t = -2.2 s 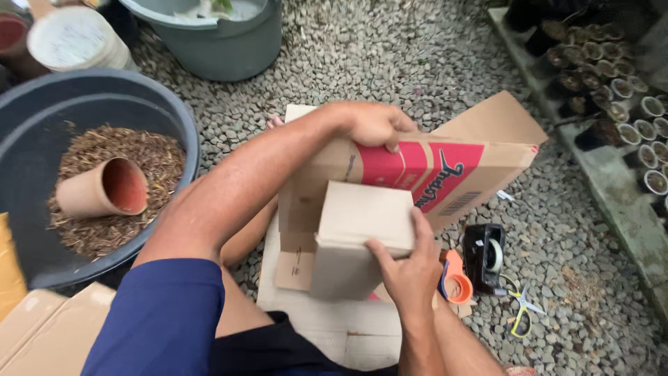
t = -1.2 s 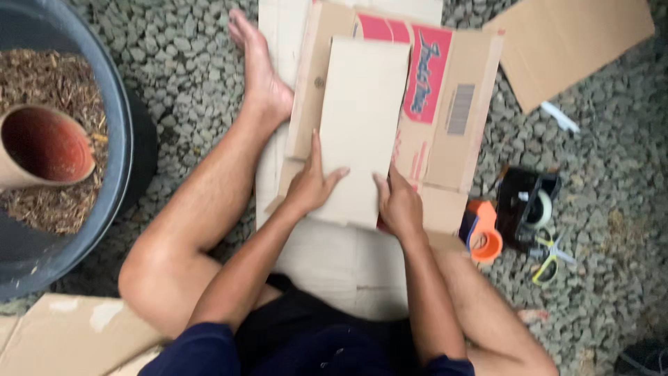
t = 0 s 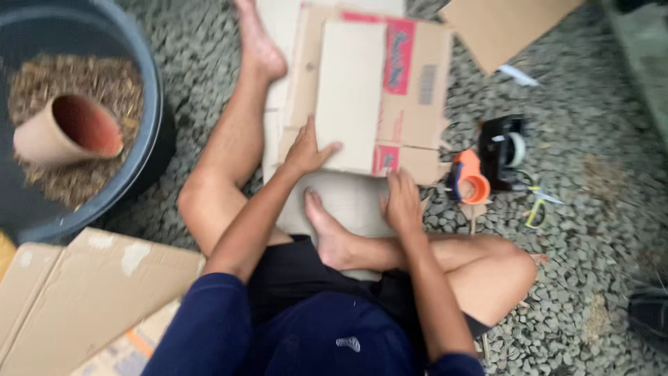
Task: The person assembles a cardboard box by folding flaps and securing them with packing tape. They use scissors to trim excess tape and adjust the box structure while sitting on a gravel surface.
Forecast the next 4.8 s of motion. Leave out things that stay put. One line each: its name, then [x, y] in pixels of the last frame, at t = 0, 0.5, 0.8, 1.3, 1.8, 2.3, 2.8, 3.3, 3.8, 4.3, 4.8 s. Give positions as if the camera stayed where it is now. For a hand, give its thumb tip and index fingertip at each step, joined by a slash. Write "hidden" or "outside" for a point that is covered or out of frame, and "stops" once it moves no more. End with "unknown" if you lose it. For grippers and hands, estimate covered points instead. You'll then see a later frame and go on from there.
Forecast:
plain long cardboard box: [350, 96] [350, 102] [354, 105] [342, 110] [341, 111] [349, 128] [350, 136] [355, 138] [363, 131] [363, 132] [356, 127]
flattened Indomie carton: [376, 94] [372, 111] [382, 118] [374, 128] [373, 129] [373, 129] [373, 129] [373, 129] [373, 129] [373, 129] [381, 124]
left hand: [335, 149]/[308, 113] [297, 181]/[310, 170] [338, 150]/[323, 106] [373, 121]/[349, 75] [347, 107]/[317, 90] [323, 134]/[310, 134] [334, 213]/[330, 211] [303, 124]/[294, 135] outside outside outside
right hand: [383, 198]/[390, 176] [388, 184]/[378, 179] [387, 179]/[385, 168] [383, 177]/[382, 169] [383, 173]/[381, 156] [371, 157]/[366, 167] [374, 80]/[388, 59] [358, 59]/[368, 69] [365, 51]/[370, 64] [357, 50]/[363, 52] [374, 42]/[389, 40]

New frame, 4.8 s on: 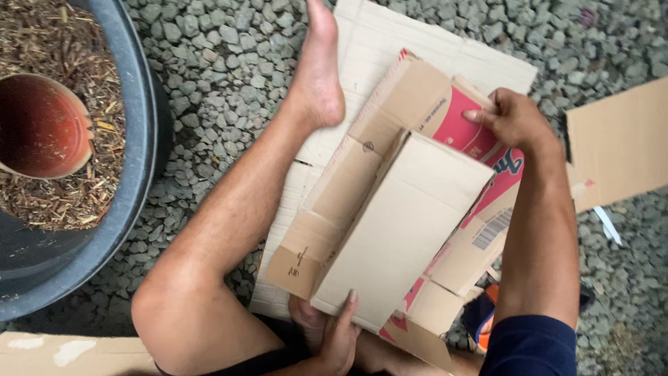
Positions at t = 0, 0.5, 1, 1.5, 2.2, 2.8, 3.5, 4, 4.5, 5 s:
plain long cardboard box: [402, 230] [471, 169] [521, 159] [412, 186] [437, 178] [434, 175] [448, 169] [434, 176] [423, 183] [433, 180]
flattened Indomie carton: [428, 214] [502, 204] [401, 169] [366, 178] [400, 175] [374, 176] [378, 170] stops
left hand: outside/[338, 2] outside [534, 46]/outside [441, 131]/[463, 84] [464, 134]/[479, 74] [487, 123]/[442, 102] [441, 128]/[439, 77] [374, 227]/[363, 186] [386, 227]/[373, 187] [386, 213]/[373, 185]
right hand: [467, 119]/[486, 118] outside [473, 295]/[469, 286] [328, 292]/[332, 283] [402, 240]/[429, 227] [411, 241]/[439, 228] [414, 238]/[439, 226] [418, 243]/[438, 231] [410, 236]/[455, 213] [431, 41]/[453, 69]

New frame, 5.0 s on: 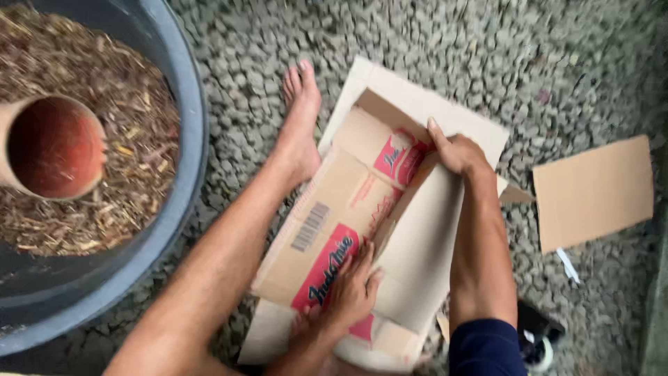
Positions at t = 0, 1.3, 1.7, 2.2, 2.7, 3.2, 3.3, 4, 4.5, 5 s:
orange and blue tape dispenser: hidden [478, 355] outside outside [400, 300] [400, 291] [399, 290] [393, 292] [393, 294] [384, 311]
left hand: [380, 268]/[368, 238] [371, 338]/[341, 305] outside outside [355, 255]/[352, 254] [362, 297]/[353, 262] [371, 323]/[354, 272] [378, 313]/[357, 274] [400, 265]/[418, 254] [416, 305]/[429, 307]
right hand: [428, 118]/[441, 141] [464, 357]/[479, 370] outside outside [397, 338]/[424, 316] [395, 333]/[421, 308] [396, 333]/[423, 310] [396, 335]/[418, 307] [399, 337]/[421, 312] [390, 338]/[415, 319]

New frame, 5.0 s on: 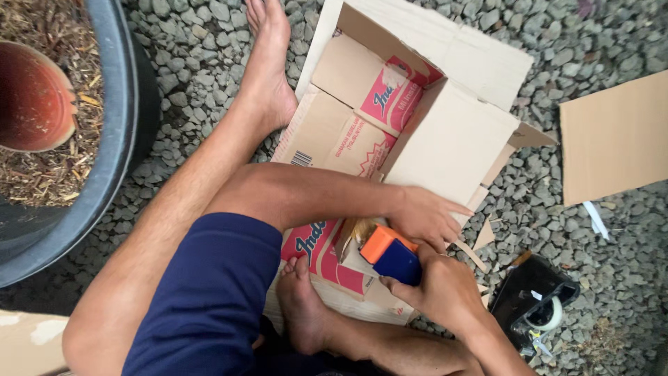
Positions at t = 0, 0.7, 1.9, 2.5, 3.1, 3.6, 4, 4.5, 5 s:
plain long cardboard box: [438, 172] [419, 183] [407, 170] [373, 178] [393, 160] [392, 154] [403, 153] [383, 161] [383, 161]
orange and blue tape dispenser: [391, 255] [445, 285] outside [502, 370] stops
left hand: [423, 250]/[438, 252] [420, 248]/[427, 248] [419, 283]/[422, 250] [432, 120]/[399, 86] [446, 154]/[455, 110] [435, 144]/[431, 98] [419, 227]/[436, 199] [394, 328]/[408, 320] [383, 370]/[400, 365]
right hand: [388, 282]/[419, 264] [466, 309]/[488, 286] outside/[506, 373] [324, 278]/[309, 256] [454, 226]/[486, 217] [463, 306]/[480, 301] [485, 370]/[497, 372] outside [502, 332]/[511, 330]

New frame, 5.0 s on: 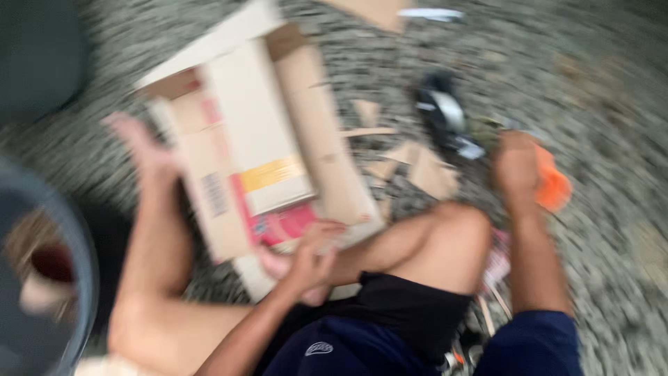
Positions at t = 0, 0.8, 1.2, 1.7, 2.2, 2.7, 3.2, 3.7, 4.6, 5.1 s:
plain long cardboard box: [259, 125] [259, 125] [259, 125] [259, 125] [259, 125] [243, 143] [242, 146] [241, 144] [240, 147] [243, 158]
yellow-handled scissors: [485, 131] [488, 127] [442, 161] [355, 224] [356, 201] [312, 109] [271, 79] [271, 81] [307, 77] [307, 77]
left hand: [333, 246]/[339, 232] [328, 299]/[332, 288] [336, 296]/[337, 284] [335, 246]/[340, 223] [336, 224]/[333, 199] [239, 88]/[225, 51] [243, 84]/[233, 53] [251, 89]/[232, 50] [241, 91]/[208, 51] [236, 90]/[208, 55]
right hand: [497, 148]/[500, 139] [479, 141]/[505, 133] unknown

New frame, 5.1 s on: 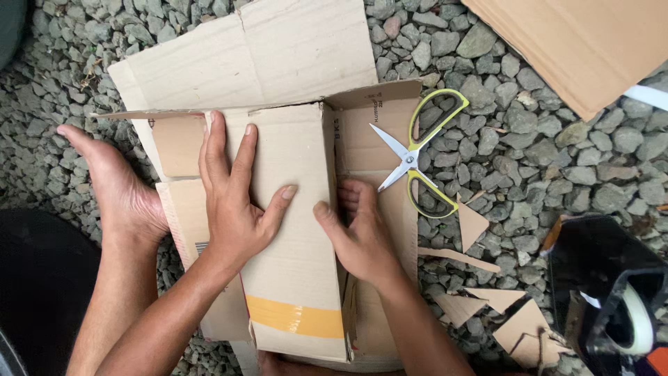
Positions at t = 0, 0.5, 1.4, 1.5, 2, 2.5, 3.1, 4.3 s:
plain long cardboard box: [289, 228] [287, 226] [285, 228] [286, 228] [285, 225] [289, 209] [298, 213] [286, 208]
flattened Indomie carton: [289, 228] [289, 228] [289, 228] [289, 228] [289, 228] [289, 228] [305, 213] [262, 216]
yellow-handled scissors: [410, 159] [410, 159] [402, 164] [405, 160] [414, 167] [443, 169] stops
left hand: [295, 185]/[252, 126] [299, 190]/[312, 156] [312, 199]/[317, 160] [316, 206]/[317, 160] [325, 220]/[316, 160] [329, 212]/[316, 150] [325, 207]/[317, 149] [280, 240]/[213, 202]
right hand: [317, 206]/[343, 180] [319, 196]/[343, 181] [417, 207]/[441, 185] [421, 197]/[436, 179] [432, 199]/[438, 193] [460, 217]/[474, 209] [406, 278]/[429, 271] [331, 305]/[356, 256]

